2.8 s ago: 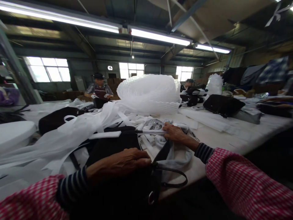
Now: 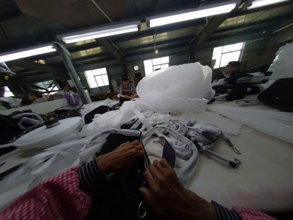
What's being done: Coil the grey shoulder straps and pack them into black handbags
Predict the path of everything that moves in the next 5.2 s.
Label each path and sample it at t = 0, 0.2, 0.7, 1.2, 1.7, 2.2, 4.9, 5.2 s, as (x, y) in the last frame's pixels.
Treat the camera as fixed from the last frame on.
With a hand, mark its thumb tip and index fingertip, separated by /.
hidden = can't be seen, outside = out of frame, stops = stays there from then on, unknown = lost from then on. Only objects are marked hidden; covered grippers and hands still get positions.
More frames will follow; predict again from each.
black handbag with wrapped handles: (121, 180) (124, 180) (128, 180) (134, 172) (123, 177) (123, 176) (124, 165) (122, 163)
right hand: (142, 190)/(145, 182) (143, 191)/(148, 186) (146, 163)/(151, 167) (151, 170)/(155, 176) (142, 171)/(137, 165) (146, 159)/(143, 160) (130, 196)/(137, 192) (135, 191)/(137, 187)

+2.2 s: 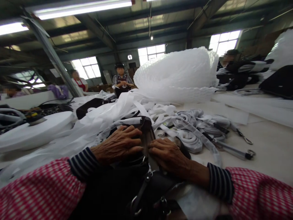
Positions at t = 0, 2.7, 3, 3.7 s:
black handbag with wrapped handles: (128, 177) (128, 165) (126, 162) (129, 173)
right hand: (152, 156)/(149, 157) (140, 200)/(147, 196) (144, 193)/(147, 190) (147, 143)/(145, 141)

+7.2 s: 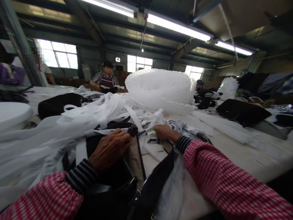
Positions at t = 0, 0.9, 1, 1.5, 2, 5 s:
black handbag with wrapped handles: (119, 180) (118, 184) (116, 184) (114, 197) (114, 203) (113, 203)
small light green tag: (153, 132) (152, 133) (149, 138) (134, 158) (136, 153) hidden
left hand: (130, 142)/(126, 148) (129, 142)/(126, 146) (129, 142)/(127, 145) (132, 141)/(128, 146) (125, 157)/(121, 165) (125, 161)/(130, 164)
right hand: (158, 133)/(156, 132) (156, 137)/(156, 138) (152, 144)/(154, 145) (140, 161)/(142, 167) (139, 155)/(140, 160) (132, 172)/(133, 170)

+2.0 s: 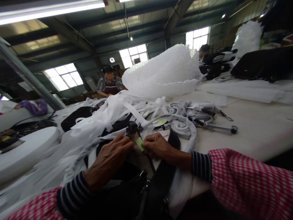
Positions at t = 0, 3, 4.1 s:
black handbag with wrapped handles: (128, 186) (126, 187) (124, 168)
left hand: (131, 150)/(129, 156) (130, 153)/(135, 154) (130, 135)/(132, 141)
right hand: (144, 145)/(145, 149) (140, 161)/(140, 159) (140, 175)/(143, 171)

